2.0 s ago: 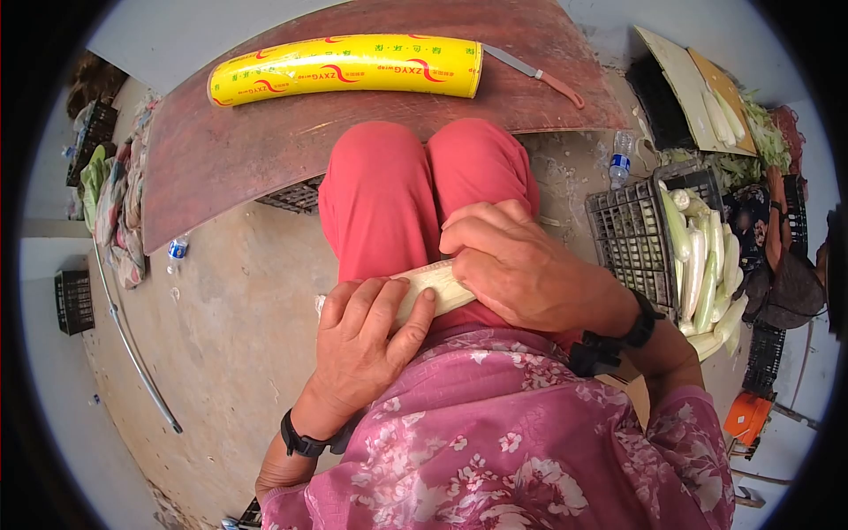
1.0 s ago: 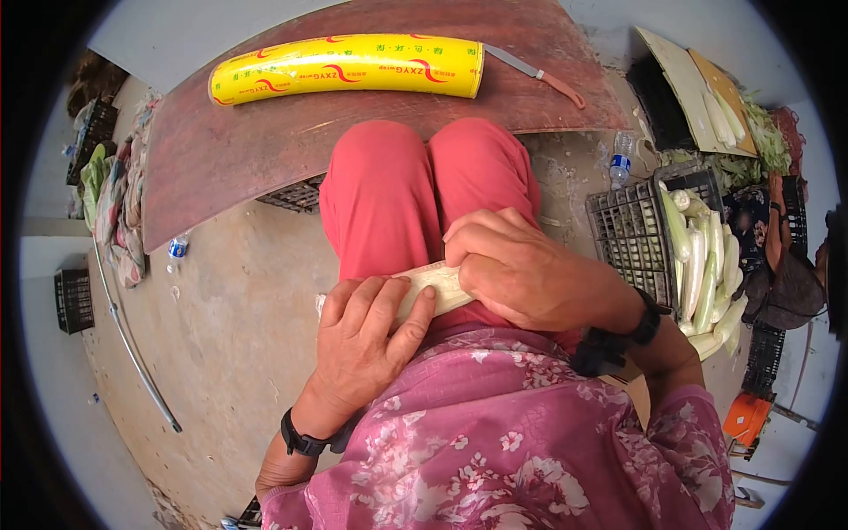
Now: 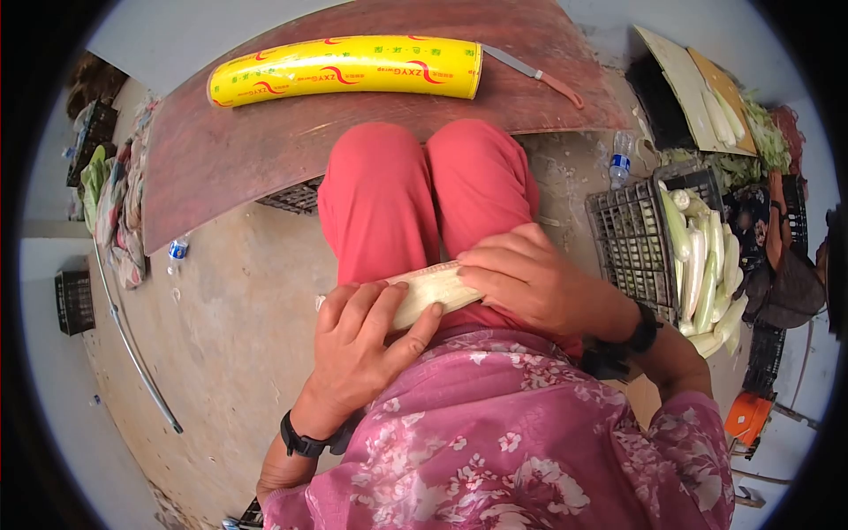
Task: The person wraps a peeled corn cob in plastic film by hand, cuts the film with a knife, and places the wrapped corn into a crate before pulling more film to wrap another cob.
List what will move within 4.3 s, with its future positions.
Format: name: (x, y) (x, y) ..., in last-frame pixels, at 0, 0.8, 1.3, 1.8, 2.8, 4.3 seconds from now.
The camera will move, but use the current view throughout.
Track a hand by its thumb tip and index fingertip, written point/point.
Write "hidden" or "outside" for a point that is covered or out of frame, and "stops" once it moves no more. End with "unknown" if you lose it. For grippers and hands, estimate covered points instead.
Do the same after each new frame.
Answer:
film-wrapped corn cob: (427, 291) (436, 309) (436, 279) (437, 259) (403, 238) (623, 113)
left hand: (408, 333)/(440, 305) (405, 334)/(393, 291) (390, 304)/(378, 257) (395, 301)/(369, 236) (392, 278)/(316, 196) (651, 91)/(628, 69)
right hand: (492, 306)/(469, 277) (484, 328)/(452, 259) (500, 264)/(485, 233) (536, 235)/(536, 199) (475, 280)/(472, 218) (587, 164)/(620, 133)

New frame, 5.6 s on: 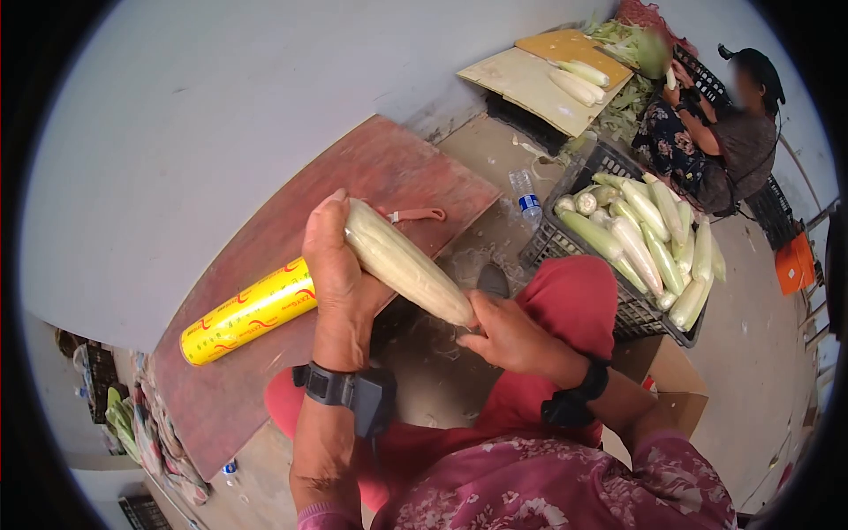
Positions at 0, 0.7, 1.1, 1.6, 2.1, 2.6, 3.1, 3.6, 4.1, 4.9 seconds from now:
film-wrapped corn cob: (405, 265) (424, 256) (419, 290) (446, 360) (633, 244) (646, 218) (594, 209) (588, 208) (572, 211) (572, 211)
left hand: (338, 195)/(348, 193) (380, 181)/(392, 177) (331, 215)/(384, 193) (309, 203)/(397, 263) (427, 187)/(443, 195) (403, 198)/(416, 204) (396, 206)/(410, 210) (380, 208)/(392, 216) (239, 245)/(242, 246) (211, 326)/(192, 315)
right hand: (456, 347)/(461, 294) (426, 320)/(442, 245) (437, 369)/(413, 312) (506, 428)/(437, 404) (640, 350)/(621, 292) (644, 258)/(655, 226) (596, 230)/(604, 199) (592, 226)/(599, 200) (577, 199)/(575, 178) (339, 284)/(342, 269)

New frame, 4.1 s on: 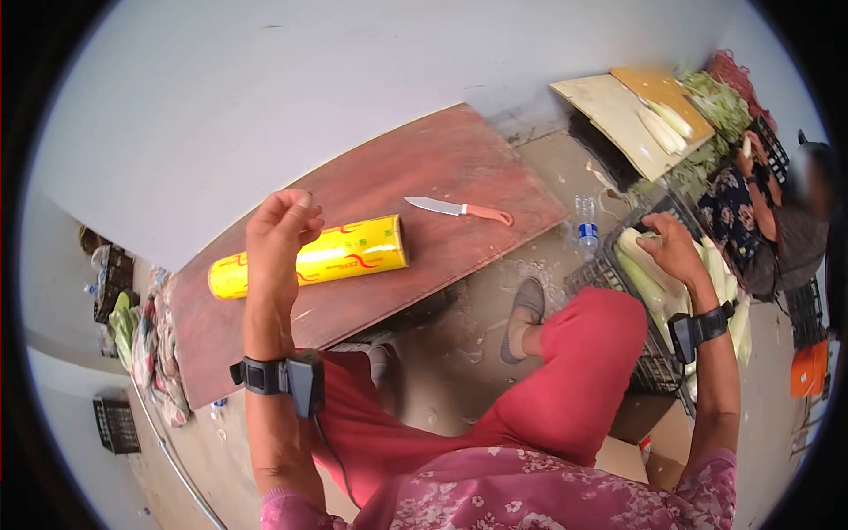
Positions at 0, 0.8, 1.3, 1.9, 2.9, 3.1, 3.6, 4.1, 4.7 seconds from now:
yellow roll of plastic film: (313, 256) (300, 260) (289, 254) (284, 252) (281, 240) (283, 241) (277, 247) stops
left hand: (306, 195)/(309, 196) (247, 265)/(230, 249) (220, 280)/(213, 279) (263, 269)/(255, 258) (247, 264)/(242, 263) (249, 261)/(242, 261) (256, 270)/(252, 270) (255, 289)/(255, 280) (238, 289)/(235, 287)
right hand: (640, 244)/(643, 223) (393, 260)/(398, 246) (392, 215)/(389, 222) (395, 211)/(395, 217) (385, 170)/(389, 171) (391, 172)/(395, 162) (269, 284)/(267, 266) (267, 285)/(274, 281) (268, 282)/(277, 278)

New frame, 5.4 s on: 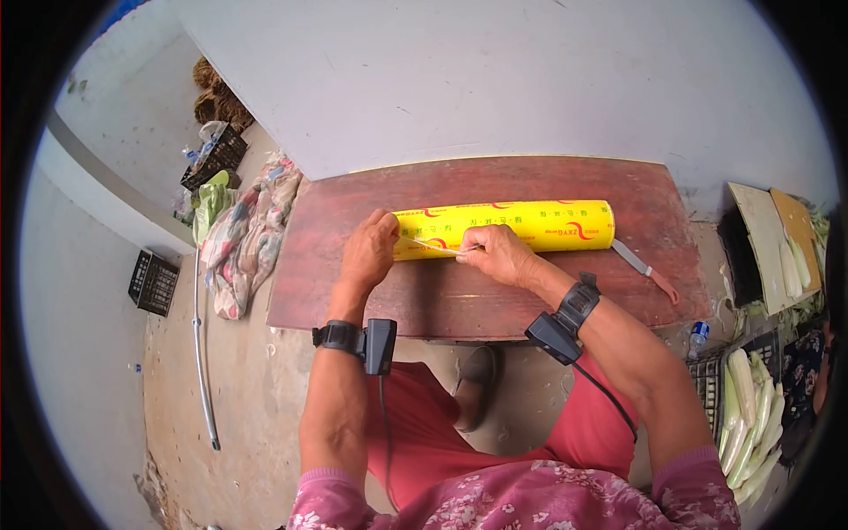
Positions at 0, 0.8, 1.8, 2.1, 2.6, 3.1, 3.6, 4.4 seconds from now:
yellow roll of plastic film: (496, 227) (495, 227) (494, 228) (494, 231) (494, 233) (488, 218) (482, 204) (480, 192)
left hand: (392, 235)/(391, 232) (385, 234)/(387, 238) (382, 281)/(385, 279) (382, 291)/(387, 291) (385, 292)/(385, 294) (376, 236)/(377, 241) (368, 199)/(371, 200) (370, 198)/(370, 197)
right hand: (458, 257)/(465, 255) (459, 257)/(466, 254) (467, 279)/(470, 278) (471, 288)/(475, 289) (470, 283)/(471, 281) (470, 234)/(476, 237) (462, 180)/(465, 184) (460, 218)/(463, 222)

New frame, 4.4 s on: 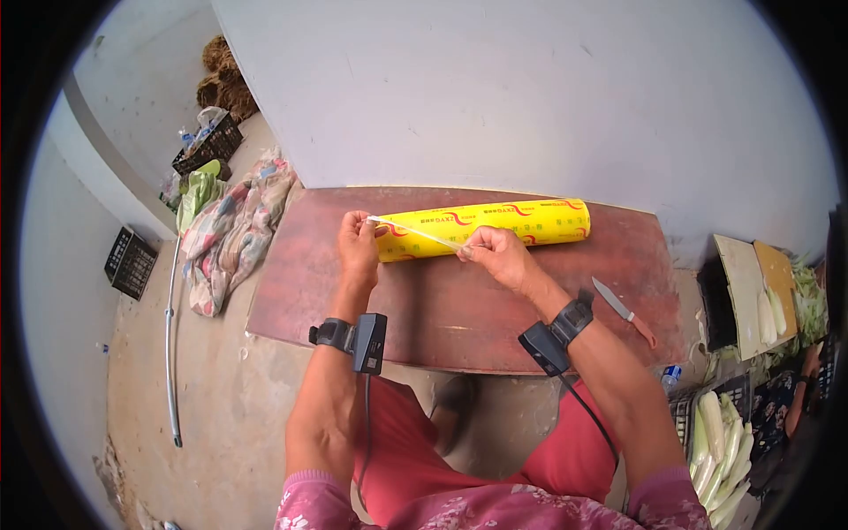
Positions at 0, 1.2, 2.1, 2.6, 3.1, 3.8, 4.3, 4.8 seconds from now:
yellow roll of plastic film: (482, 227) (495, 280) (496, 271) (497, 268) (500, 284) (501, 291) (506, 302) (502, 298)
left hand: (370, 217)/(371, 216) (383, 345)/(390, 345) (392, 346)/(397, 348) (401, 357)/(402, 359) (397, 367)/(403, 360) (397, 405)/(394, 357) (428, 380)/(408, 353) (481, 350)/(412, 338)
right hand: (461, 251)/(462, 254) (482, 347)/(482, 344) (489, 358)/(491, 358) (488, 375)/(492, 372) (503, 389)/(494, 370) stops

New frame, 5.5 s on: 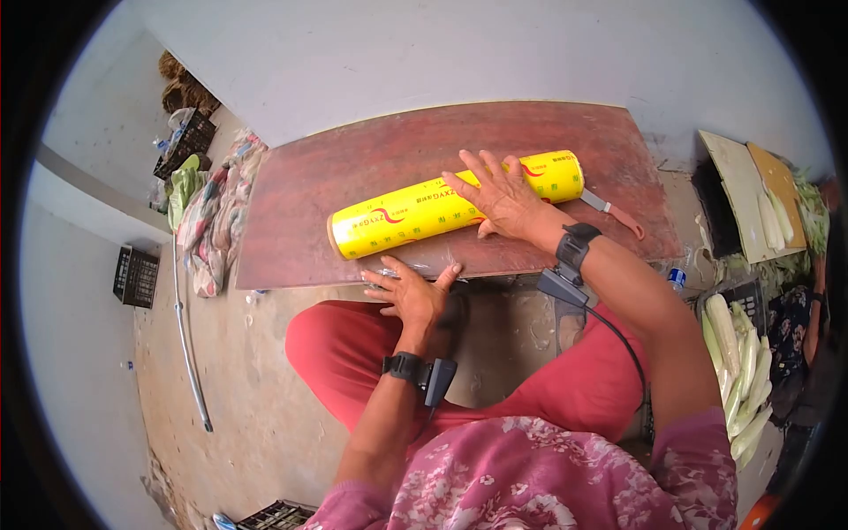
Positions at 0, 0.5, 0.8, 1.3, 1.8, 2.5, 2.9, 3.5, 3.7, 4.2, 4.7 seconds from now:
yellow roll of plastic film: (456, 201) (458, 182) (457, 172) (455, 162) (455, 156) stops
right hand: (484, 233)/(447, 175) (471, 183)/(473, 140) (473, 192)/(459, 139) (474, 167)/(476, 128) (488, 171)/(477, 122) (494, 158)/(476, 125) (504, 157)/(477, 124) (516, 152)/(489, 119) (513, 161)/(487, 128) (539, 153)/(530, 113) (713, 208)/(721, 190)

